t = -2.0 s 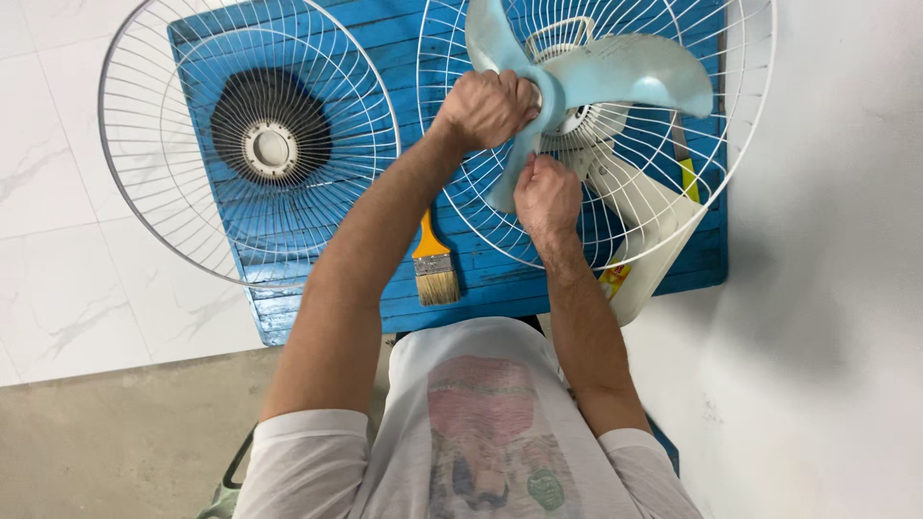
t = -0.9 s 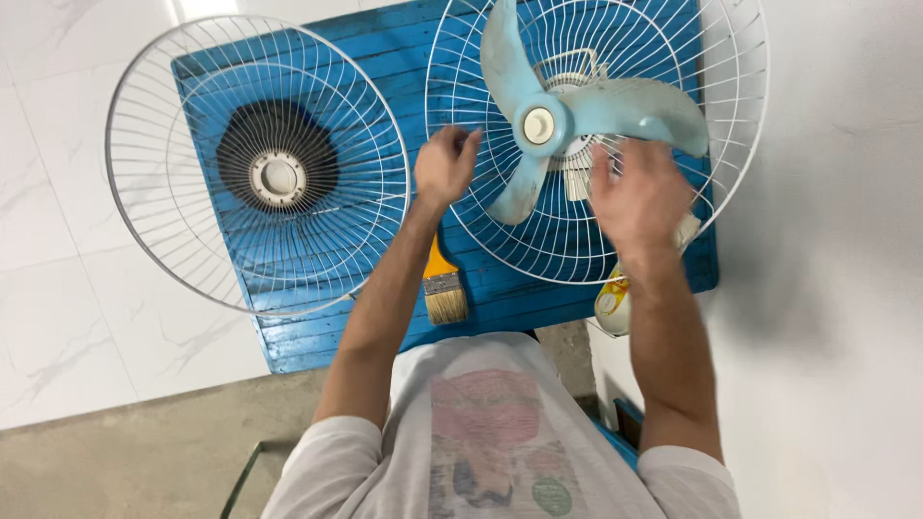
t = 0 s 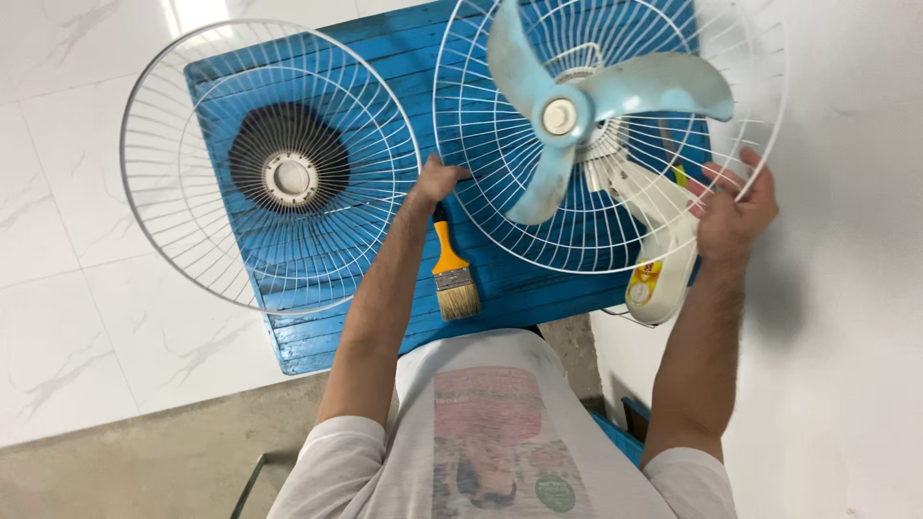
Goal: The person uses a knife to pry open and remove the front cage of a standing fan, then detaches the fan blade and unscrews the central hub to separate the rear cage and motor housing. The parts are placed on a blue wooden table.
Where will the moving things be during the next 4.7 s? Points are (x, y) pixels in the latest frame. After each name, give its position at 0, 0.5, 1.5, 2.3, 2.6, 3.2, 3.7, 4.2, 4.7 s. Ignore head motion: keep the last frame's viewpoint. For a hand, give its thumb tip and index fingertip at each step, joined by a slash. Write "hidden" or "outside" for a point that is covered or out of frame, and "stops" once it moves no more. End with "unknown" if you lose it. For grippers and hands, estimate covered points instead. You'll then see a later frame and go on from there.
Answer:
light blue fan blade: (562, 117) (573, 133) (559, 178) (557, 183) (547, 191) stops
small cream blade cap: (560, 117) (571, 135) (554, 186) (550, 189) (543, 199) (538, 201) (533, 203) stops
fan body with white rear cage: (598, 123) (596, 136) (581, 155) (585, 158) (572, 163) (569, 161) (572, 163) stops
left hand: (466, 171)/(442, 164) (467, 218)/(448, 216) (506, 182)/(521, 199) (534, 166)/(542, 184) (551, 218)/(526, 200) (532, 192)/(511, 202) (539, 220)/(501, 207) (543, 208)/(507, 206) (541, 197)/(517, 215)
right hand: (723, 192)/(745, 152) (754, 173)/(764, 125) (537, 184)/(576, 202) (541, 201)/(573, 207) (608, 173)/(651, 142) (587, 197)/(623, 221) (589, 212)/(619, 232) stops

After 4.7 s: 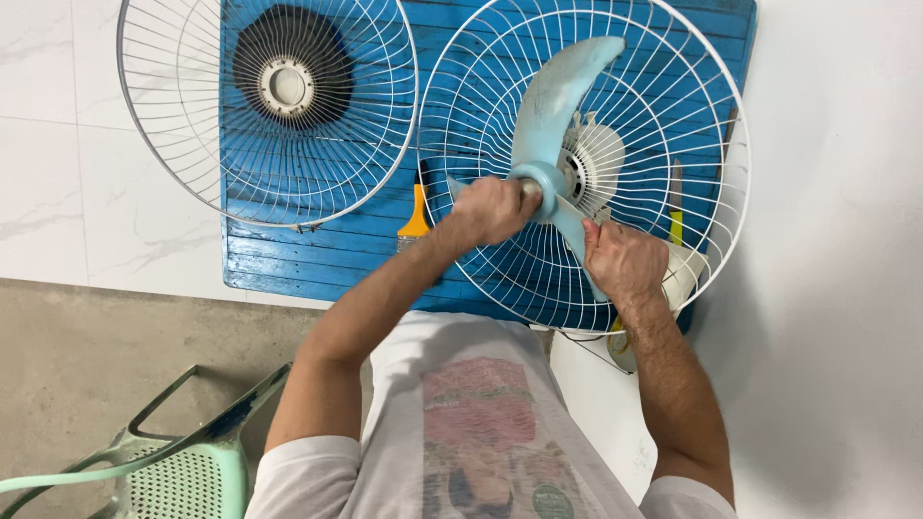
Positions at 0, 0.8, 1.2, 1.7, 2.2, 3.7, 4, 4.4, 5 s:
light blue fan blade: (539, 186) (539, 185) (535, 187) (543, 186) (544, 183) (556, 196) (549, 185) (558, 176) (550, 182)
small cream blade cap: (529, 189) (528, 190) (527, 191) (528, 187) (532, 186) (357, 173) (330, 180) stops
left hand: (539, 190)/(511, 203) (523, 214)/(517, 209) (523, 209)/(515, 205) (512, 204)/(544, 178) (515, 209)/(537, 176) (361, 178)/(350, 157) (396, 182)/(377, 155) (540, 205)/(543, 148) (542, 210)/(548, 164)
right hand: (581, 220)/(605, 251) (580, 218)/(608, 247) (582, 217)/(606, 246) (585, 218)/(608, 248) (587, 218)/(608, 249) (544, 244)/(572, 217) (556, 223)/(582, 206) (553, 186)/(584, 164) (549, 193)/(575, 173)

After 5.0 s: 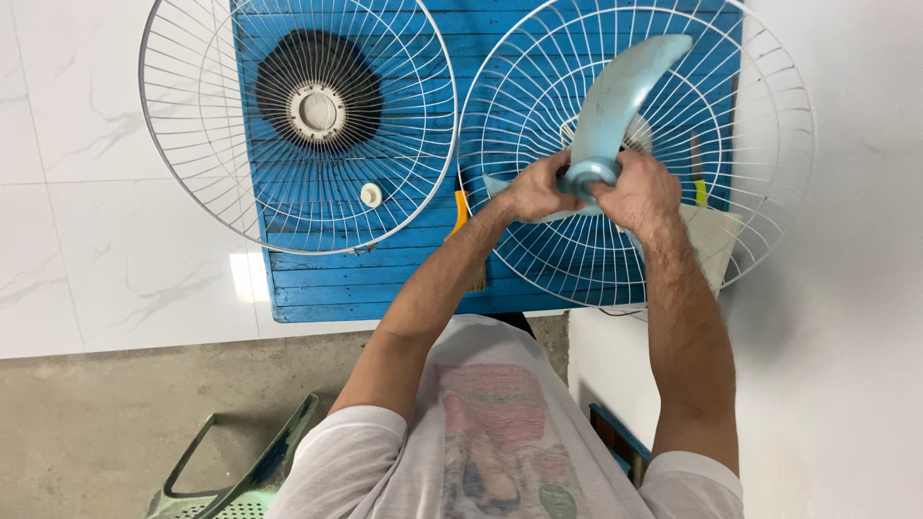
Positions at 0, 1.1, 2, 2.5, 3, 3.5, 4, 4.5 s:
light blue fan blade: (590, 180) (582, 214) (341, 130) (349, 123) (333, 124) stops
fan body with white rear cage: (632, 144) (640, 188) (622, 160) (624, 163) (618, 175) (626, 170) stops
left hand: (581, 208)/(581, 162) (569, 215)/(579, 180) (341, 139)/(337, 135) (344, 120)/(327, 127) (595, 210)/(589, 156) (603, 200)/(609, 149) (614, 208)/(618, 152) (633, 187)/(607, 152)
right hand: (589, 191)/(611, 169) (627, 188)/(642, 159) (584, 192)/(597, 179) (574, 219)/(584, 209) (713, 259)/(760, 257) (734, 257)/(749, 253) (751, 270)/(743, 257) (752, 267)/(742, 254)

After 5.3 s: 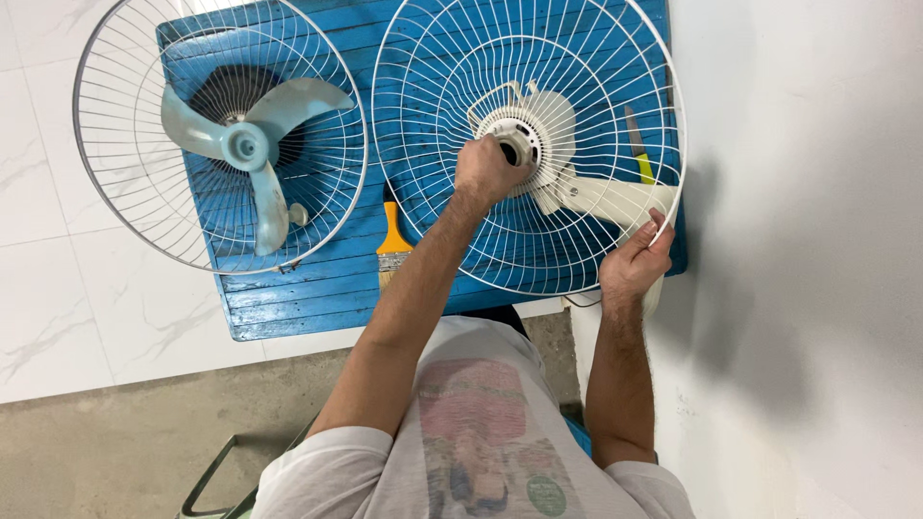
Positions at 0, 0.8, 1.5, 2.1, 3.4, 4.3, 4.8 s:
white ring lock nut: (509, 150) (510, 149) (511, 146) (502, 159) (495, 161) stops
left hand: (531, 168)/(496, 158) (534, 143)/(504, 158) (534, 166)/(504, 148) (468, 233)/(443, 204) (474, 177)/(471, 171) (501, 231)/(476, 154) (496, 201)/(463, 141)
right hand: (652, 224)/(651, 210) (655, 226)/(653, 214) (653, 227)/(650, 214) (509, 202)/(501, 133) (485, 182)/(524, 139) (495, 175)/(511, 131) (513, 183)/(508, 125)

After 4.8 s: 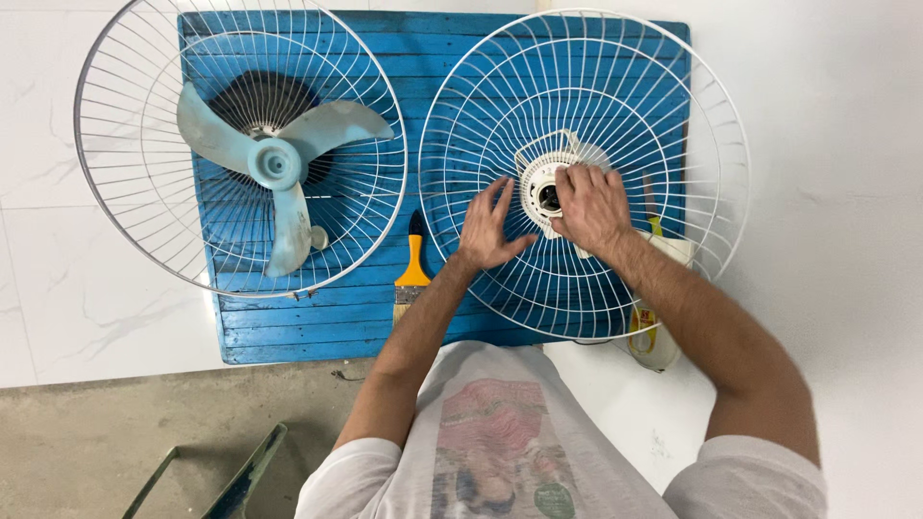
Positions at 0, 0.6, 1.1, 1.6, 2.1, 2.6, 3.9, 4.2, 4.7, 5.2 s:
fan body with white rear cage: (562, 185) (563, 181) (560, 189) (566, 184) (565, 184) (561, 189) (578, 191) (578, 194) (584, 197) (575, 191)
white ring lock nut: (549, 196) (548, 198) (549, 200) (551, 189) (551, 185) (548, 201) (568, 210) (567, 210) (574, 212) (563, 206)
left hand: (534, 238)/(514, 177) (546, 221)/(532, 176) (568, 221)/(539, 171) (565, 198)/(533, 176) (563, 187)/(526, 183) (520, 221)/(477, 193) (542, 308)/(507, 250) (539, 308)/(506, 251) (530, 268)/(492, 217) (518, 252)/(486, 199)
right hand: (557, 223)/(564, 170) (553, 222)/(551, 172) (692, 209)/(746, 206) (712, 200)/(713, 209) (708, 189)/(707, 206) (538, 240)/(584, 196) (537, 212)/(591, 189) (553, 228)/(570, 183) (544, 231)/(598, 193) (548, 227)/(573, 182)

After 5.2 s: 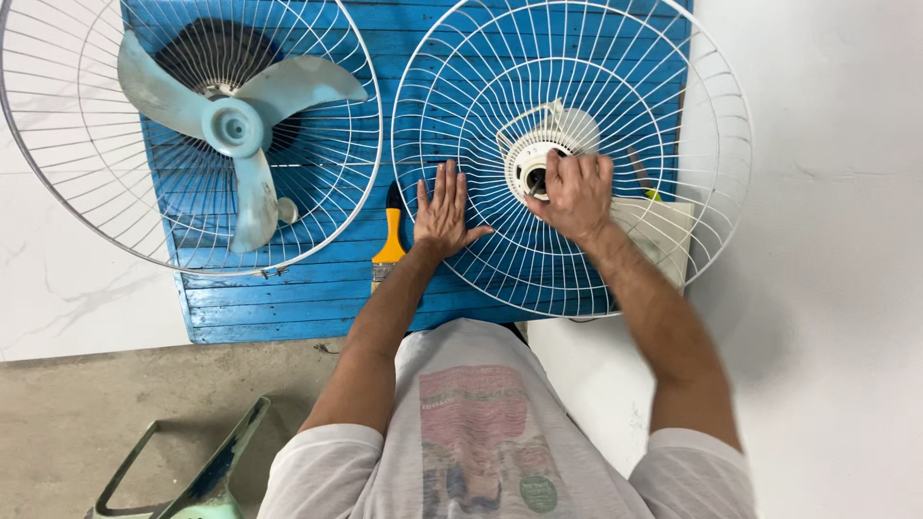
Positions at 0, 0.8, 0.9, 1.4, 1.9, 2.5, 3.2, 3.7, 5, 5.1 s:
white ring lock nut: (538, 180) (539, 179) (542, 181) (540, 180) (545, 181) (546, 182) (535, 177) (541, 180) (531, 157) (530, 155)
left hand: (493, 228)/(462, 172) (492, 228)/(461, 172) (493, 228)/(462, 171) (494, 229)/(465, 172) (496, 229)/(467, 172) (519, 220)/(486, 159) (531, 203)/(518, 146) (541, 208)/(529, 154) (552, 171)/(511, 176) (543, 179)/(529, 171)
right hand: (523, 202)/(549, 155) (512, 184)/(560, 158) (518, 194)/(561, 160) (554, 208)/(541, 154) (523, 197)/(558, 157) (558, 210)/(568, 160) (537, 210)/(555, 162) (568, 210)/(558, 160) (677, 187)/(707, 178) (679, 189)/(704, 182)

